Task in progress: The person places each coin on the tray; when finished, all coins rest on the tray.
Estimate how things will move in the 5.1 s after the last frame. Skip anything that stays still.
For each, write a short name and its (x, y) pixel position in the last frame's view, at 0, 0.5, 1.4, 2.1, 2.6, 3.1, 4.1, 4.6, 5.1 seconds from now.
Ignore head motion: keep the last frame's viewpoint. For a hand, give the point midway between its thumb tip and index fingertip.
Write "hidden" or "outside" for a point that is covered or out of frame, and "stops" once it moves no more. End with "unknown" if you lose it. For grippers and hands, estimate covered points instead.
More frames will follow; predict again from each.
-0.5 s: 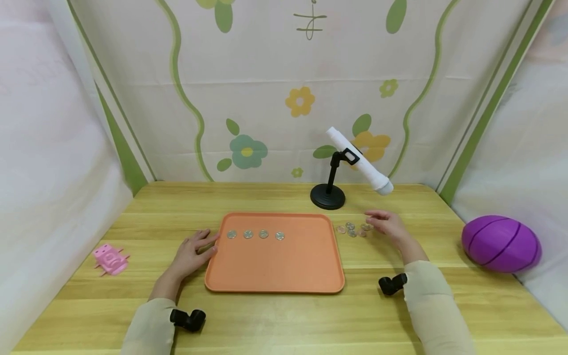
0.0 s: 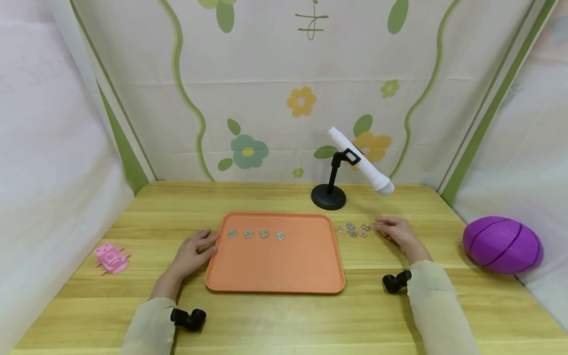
copper coin: (375, 227) (375, 227) (377, 229) (367, 226) (329, 215) (305, 222) (299, 236) stops
right hand: (378, 223) (375, 226) (378, 230) (365, 222) (327, 215) (304, 221) (298, 235) (301, 230) (328, 214)

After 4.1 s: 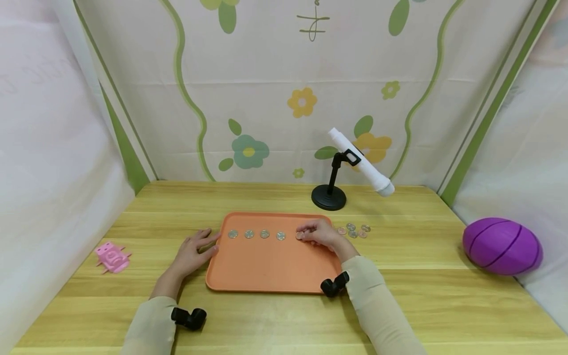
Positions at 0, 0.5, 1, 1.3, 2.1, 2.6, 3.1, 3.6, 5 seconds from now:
right hand: (298, 235) (301, 230) (328, 214) (353, 213) (368, 226) (367, 228) (369, 230) (371, 228) (374, 230)

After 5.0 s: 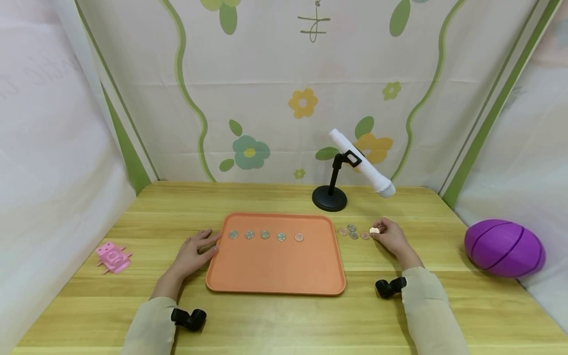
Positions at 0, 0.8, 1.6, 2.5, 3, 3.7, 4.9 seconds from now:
gold coin: (375, 230) (350, 215) (279, 214) (232, 246) (228, 253) (225, 257) (225, 257)
right hand: (375, 231) (349, 214) (279, 213) (230, 244) (225, 254) (227, 250) (317, 207)

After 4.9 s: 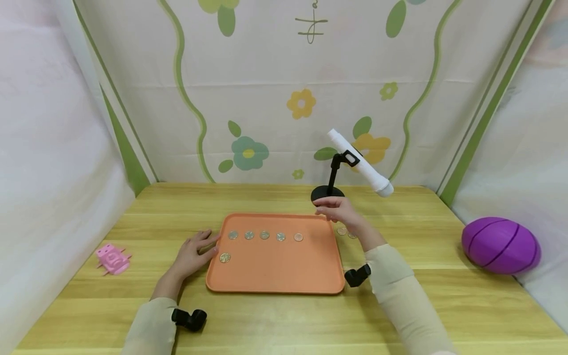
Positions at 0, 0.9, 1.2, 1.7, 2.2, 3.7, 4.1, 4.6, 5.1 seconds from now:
copper coin: (363, 235) (363, 235) (363, 235) (364, 235) (364, 236) (354, 225) (321, 215) (265, 227) (244, 244)
right hand: (316, 206) (368, 215) (371, 224) (366, 231) (364, 236) (354, 224) (322, 215) (265, 227) (242, 244)

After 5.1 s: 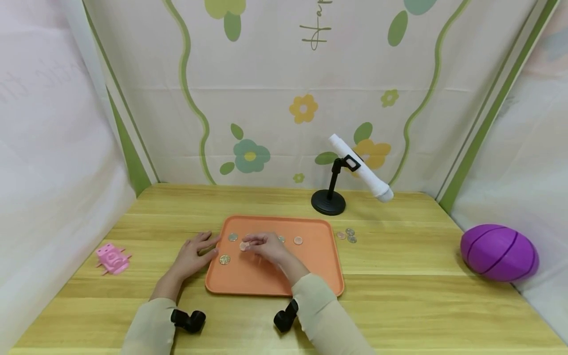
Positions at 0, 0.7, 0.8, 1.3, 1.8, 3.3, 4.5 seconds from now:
copper coin: (244, 246) (244, 256) stops
right hand: (242, 246) (240, 256) (240, 257) (240, 258) (253, 243) (352, 227) (352, 239)

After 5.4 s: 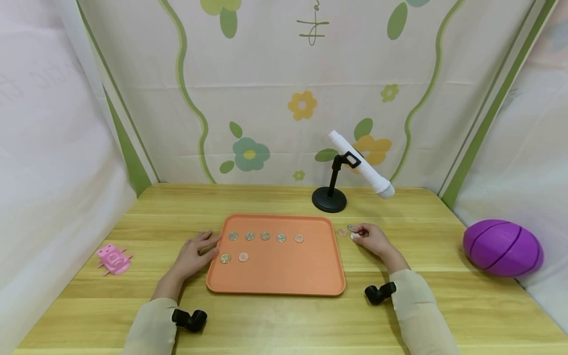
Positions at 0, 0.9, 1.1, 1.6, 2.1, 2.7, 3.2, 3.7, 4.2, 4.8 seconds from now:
silver coin: (355, 236) (354, 232) (347, 226) (307, 221) (271, 239) (265, 254) stops
right hand: (355, 237) (353, 230) (346, 225) (308, 221) (272, 239) (263, 254) (261, 257) (276, 239) (320, 221) (351, 220)

